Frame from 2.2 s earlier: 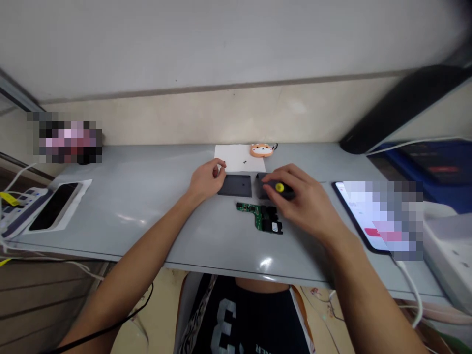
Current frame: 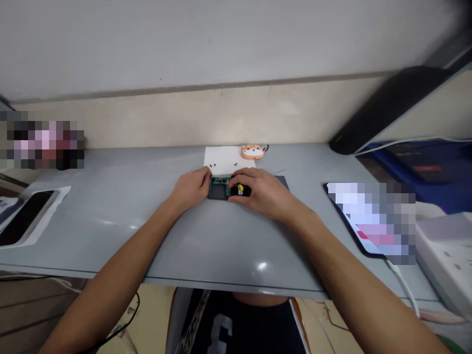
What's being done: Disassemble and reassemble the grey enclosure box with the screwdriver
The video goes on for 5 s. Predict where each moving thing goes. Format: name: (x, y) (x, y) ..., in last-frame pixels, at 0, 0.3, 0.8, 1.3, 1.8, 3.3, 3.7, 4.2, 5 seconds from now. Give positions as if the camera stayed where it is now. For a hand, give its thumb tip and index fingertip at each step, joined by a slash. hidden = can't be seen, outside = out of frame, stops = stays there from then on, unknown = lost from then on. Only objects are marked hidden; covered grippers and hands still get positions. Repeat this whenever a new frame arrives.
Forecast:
black and yellow screwdriver: (242, 187) (241, 188) (247, 178) (287, 163) (276, 156) (282, 153) (282, 159) (281, 164) (280, 165)
left hand: (209, 176)/(211, 181) (210, 176)/(210, 183) (219, 176)/(221, 173) (235, 197)/(243, 183) (235, 197)/(242, 184) (236, 199)/(240, 182) (236, 199)/(239, 181) (234, 187)/(234, 181) (231, 183)/(232, 183)
right hand: (231, 197)/(230, 189) (231, 200)/(231, 190) (237, 185)/(231, 175) (275, 154)/(270, 160) (292, 140)/(280, 152) (297, 139)/(284, 150) (303, 139)/(287, 156) (301, 141)/(282, 160) (300, 141)/(282, 160)

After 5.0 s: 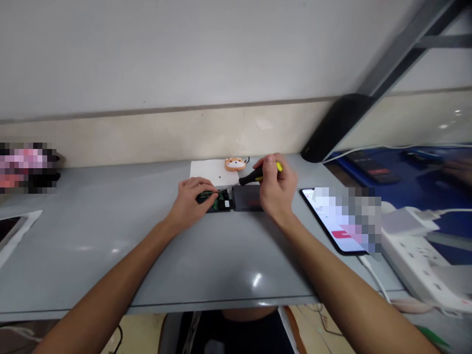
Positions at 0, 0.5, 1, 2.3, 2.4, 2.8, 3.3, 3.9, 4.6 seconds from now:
black and yellow screwdriver: (254, 175) (244, 169) (227, 157) (233, 170) (232, 169) (231, 171) stops
left hand: (214, 194)/(216, 194) (213, 194)/(216, 195) (216, 195)/(218, 194) (221, 208)/(224, 191) (221, 208)/(225, 191) (221, 208)/(225, 190) (221, 209)/(225, 190) (221, 209)/(224, 194) (221, 209)/(223, 200)
right hand: (267, 154)/(257, 171) (253, 153)/(248, 157) (229, 142)/(224, 150) (234, 157)/(230, 160) (235, 157)/(231, 160) (231, 160)/(228, 161) (231, 160)/(228, 162) (231, 161)/(228, 163) (224, 164)/(225, 166)

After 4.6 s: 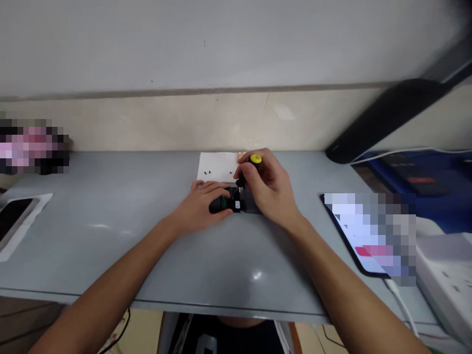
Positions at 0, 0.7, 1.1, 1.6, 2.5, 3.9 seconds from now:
black and yellow screwdriver: (246, 173) (259, 169) (259, 169) (265, 174) (256, 173) (259, 171)
right hand: (242, 166)/(242, 167) (281, 142)/(252, 154) (276, 144)/(263, 161) (271, 147)/(264, 165) (277, 145)/(269, 162) (266, 148)/(261, 163)

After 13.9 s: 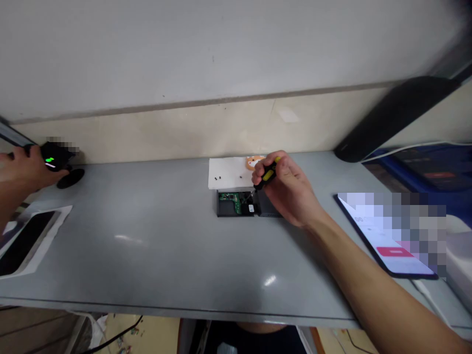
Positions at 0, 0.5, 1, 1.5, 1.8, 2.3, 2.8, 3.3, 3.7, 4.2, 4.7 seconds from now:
left hand: (76, 171)/(34, 151) (79, 174)/(40, 152) (74, 172)/(46, 148) (73, 173)/(47, 149) (145, 183)/(148, 163) (128, 186)/(128, 174) (101, 184)/(105, 172) (262, 191)/(267, 185) (260, 187)/(264, 186) (242, 185)/(248, 188) (249, 217)/(252, 197)
right hand: (279, 157)/(269, 167) (280, 156)/(270, 166) (280, 155)/(269, 166) (280, 157)/(269, 166) (276, 161)/(270, 171) (303, 144)/(267, 166) (274, 163)/(260, 174) (268, 160)/(263, 169) (262, 159)/(263, 169) (273, 157)/(276, 172) (282, 152)/(282, 167)

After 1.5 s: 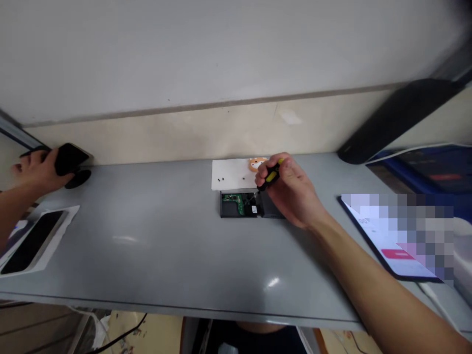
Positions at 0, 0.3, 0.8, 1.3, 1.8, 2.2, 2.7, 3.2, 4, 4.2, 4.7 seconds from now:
left hand: (81, 174)/(57, 151) (150, 184)/(153, 164) (134, 186)/(133, 176) (108, 185)/(112, 173) (265, 193)/(269, 186) (263, 188)/(267, 188) (245, 187)/(251, 190) (252, 218)/(255, 198) (251, 217)/(248, 209) stops
right hand: (282, 159)/(272, 167) (278, 163)/(272, 172) (305, 147)/(270, 167) (277, 165)/(262, 175) (271, 162)/(265, 170) (265, 160)/(266, 170) (276, 159)/(279, 174) (284, 154)/(284, 169) (283, 151)/(271, 162) (276, 156)/(281, 171) (268, 155)/(270, 163)

